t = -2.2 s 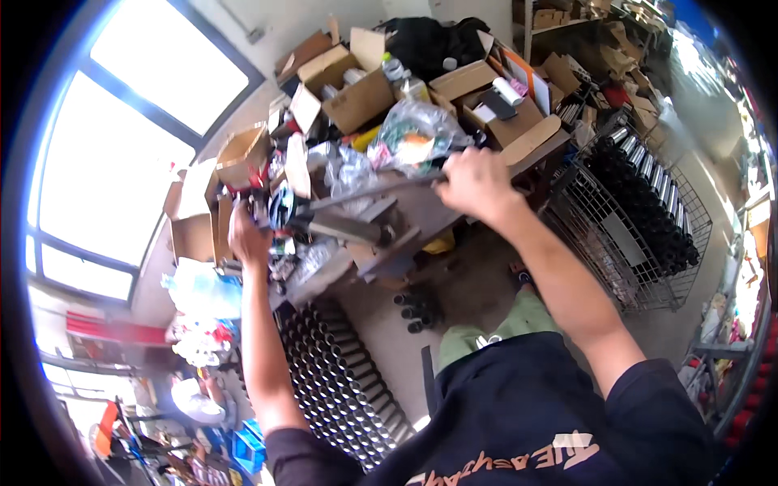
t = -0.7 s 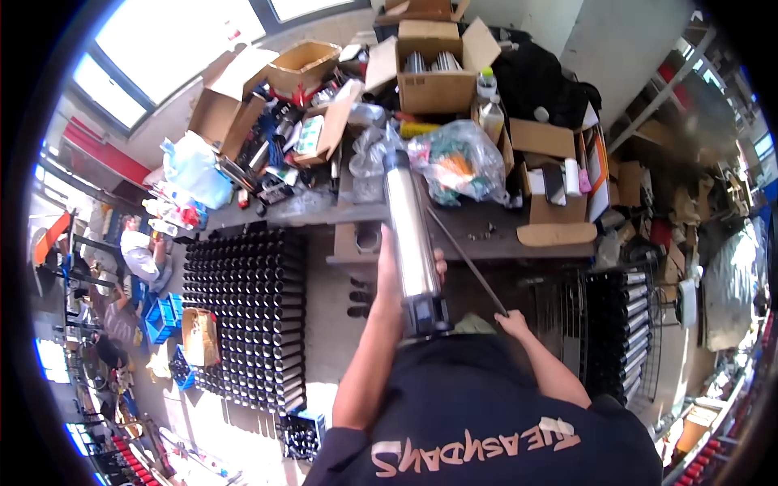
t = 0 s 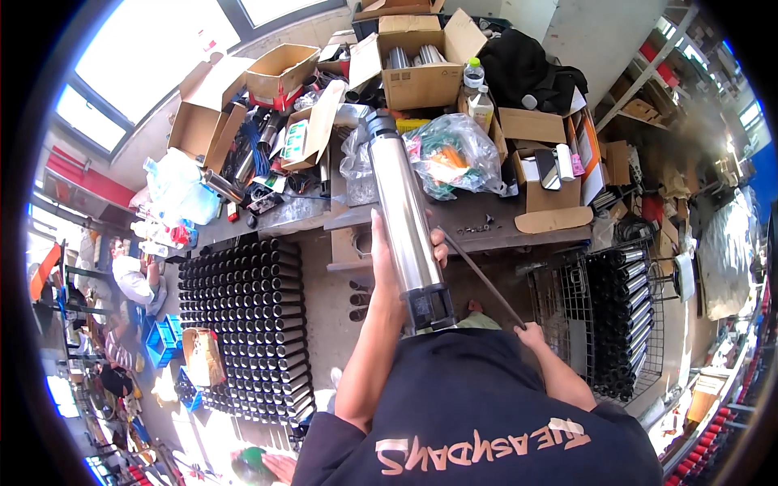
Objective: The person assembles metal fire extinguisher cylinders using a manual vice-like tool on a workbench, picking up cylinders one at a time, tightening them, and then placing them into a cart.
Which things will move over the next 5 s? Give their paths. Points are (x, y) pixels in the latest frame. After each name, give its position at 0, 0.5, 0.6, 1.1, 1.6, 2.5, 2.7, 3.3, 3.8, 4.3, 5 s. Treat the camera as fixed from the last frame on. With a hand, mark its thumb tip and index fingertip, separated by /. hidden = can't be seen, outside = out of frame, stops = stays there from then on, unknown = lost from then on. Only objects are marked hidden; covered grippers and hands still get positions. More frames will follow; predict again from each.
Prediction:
steel cylinder with black end caps: (406, 222) (410, 214) (408, 215) (425, 211) (421, 206) (381, 283) (367, 277) (327, 215) (337, 201) (338, 200) (341, 264)
long dark metal bar: (481, 277) (485, 279) (486, 282) (490, 276) (493, 273) (492, 266) (484, 251) (435, 201) (383, 152) (387, 132) (495, 229)
left hand: (370, 213)/(428, 213) (370, 207)/(433, 196) (369, 204)/(431, 195) (379, 201)/(432, 195) (381, 202)/(427, 201) (358, 290)/(389, 275) (342, 274)/(374, 262) (316, 207)/(334, 203) (320, 197)/(345, 193) (331, 202)/(347, 199) (330, 260)/(358, 233)
right hand: (514, 328)/(519, 333) (514, 326)/(519, 328) (514, 325)/(518, 329) (519, 322)/(524, 324) (520, 315)/(524, 316) (519, 311)/(527, 317) (515, 301)/(524, 310) (510, 248)/(523, 251) (511, 160)/(522, 171) (490, 142)/(495, 151) (563, 229)/(561, 242)

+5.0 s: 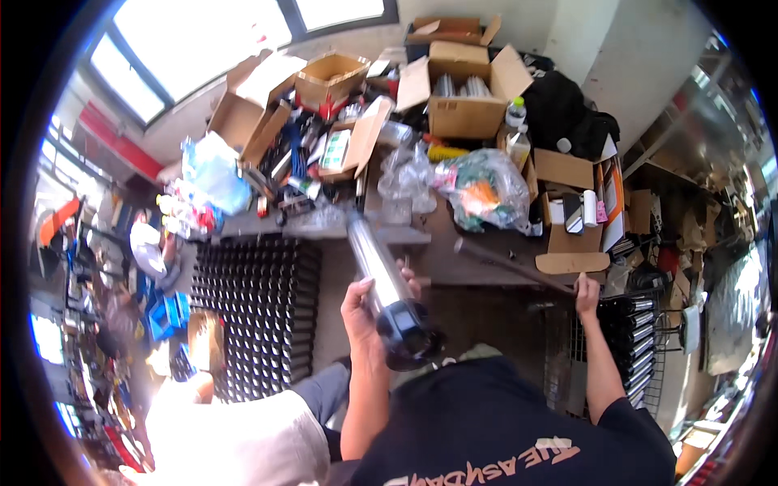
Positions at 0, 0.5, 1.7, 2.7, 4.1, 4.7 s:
steel cylinder with black end caps: (382, 282) (376, 272) (385, 280) (387, 291) (365, 265) (360, 260)
long dark metal bar: (520, 269) (455, 263) stops
left hand: (365, 276)/(393, 254) (361, 284)/(407, 261) (362, 273)/(402, 264) (372, 285)/(404, 280) (359, 278)/(396, 263) (343, 275)/(357, 246)
right hand: (579, 272)/(575, 285) (476, 310)/(483, 317) (505, 340)/(511, 340) (506, 337)/(516, 333) (499, 341)/(505, 341) (494, 334)/(500, 334)

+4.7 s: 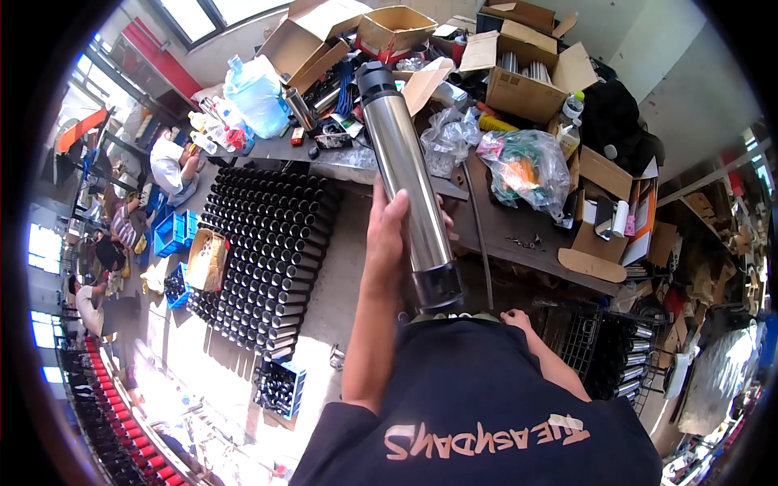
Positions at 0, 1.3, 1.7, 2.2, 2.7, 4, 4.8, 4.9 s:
steel cylinder with black end caps: (407, 185) (401, 209) (547, 233) (613, 414) (611, 416) hidden hidden hidden
long dark metal bar: (480, 233) (480, 233) (480, 233) (480, 233) (480, 233) (490, 268) (521, 265) (530, 273)
steel cylinder with black end caps: hidden hidden hidden hidden hidden (352, 313) (389, 171) (405, 166)
left hand: (386, 194)/(404, 173) (374, 203)/(424, 200) (527, 243)/(526, 222) (560, 254)/(558, 254) (464, 283)/(458, 283) (341, 326)/(331, 338) (395, 151)/(386, 153) (408, 129)/(396, 129)
right hand: (500, 313)/(504, 316) (500, 306)/(500, 310) (514, 284)/(502, 269) (606, 410)/(595, 411) (593, 422)/(585, 427) (504, 306)/(502, 305) (536, 325)/(541, 334) (539, 338)/(543, 347)

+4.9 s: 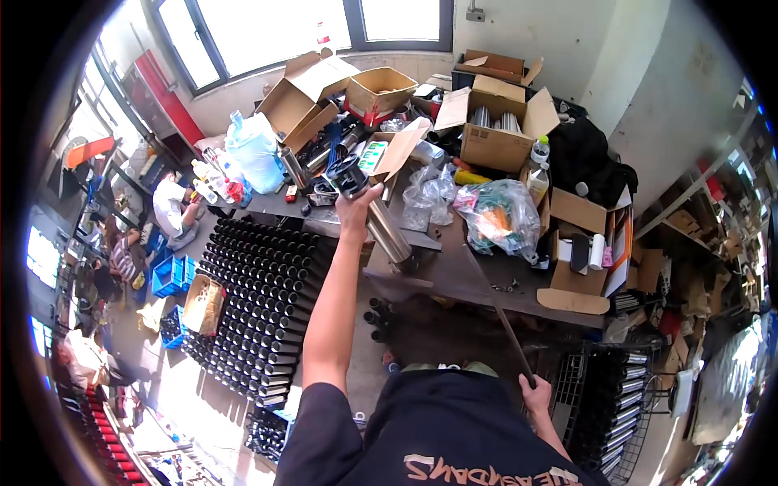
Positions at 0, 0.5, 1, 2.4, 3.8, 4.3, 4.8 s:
long dark metal bar: (501, 312) (478, 297) (496, 254) (426, 183) (373, 172) (423, 191) (373, 166)
steel cylinder with black end caps: (378, 222) (380, 234) (402, 230) (407, 243) (377, 227) stops
left hand: (376, 188)/(367, 189) (404, 225)/(381, 211) (408, 244)/(416, 215) (442, 223)/(425, 209) (490, 177)/(504, 187) (346, 252)/(355, 257) (323, 251)/(303, 236)
right hand: (520, 374)/(526, 383) (510, 376)/(516, 386) (557, 305)/(567, 306) (356, 165)/(352, 167) (298, 183)/(297, 177) (406, 113)/(409, 116) (403, 95)/(411, 102)

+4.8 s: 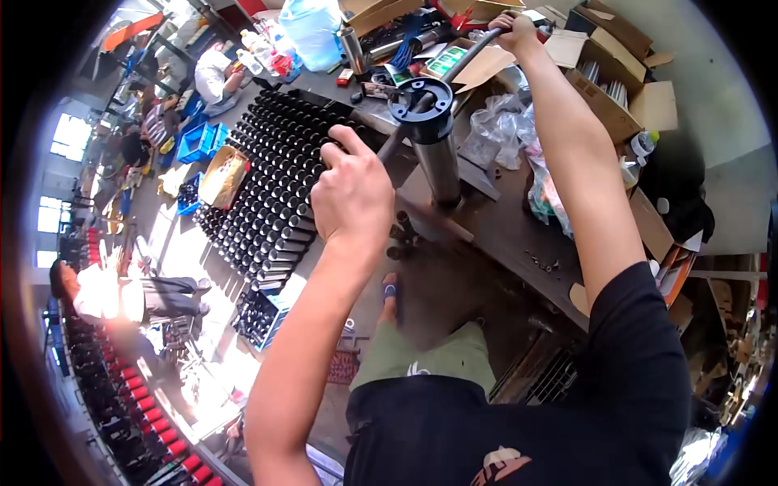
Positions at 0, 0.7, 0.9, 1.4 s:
long dark metal bar: (445, 81) (482, 143) (496, 139) (499, 170)
left hand: (351, 174)/(329, 150) (381, 90)/(373, 81) (392, 91)/(383, 74) (413, 95)/(390, 78)
right hand: (502, 16)/(511, 27) (661, 233)/(644, 252) (666, 243)/(652, 257) (623, 312)/(601, 335)

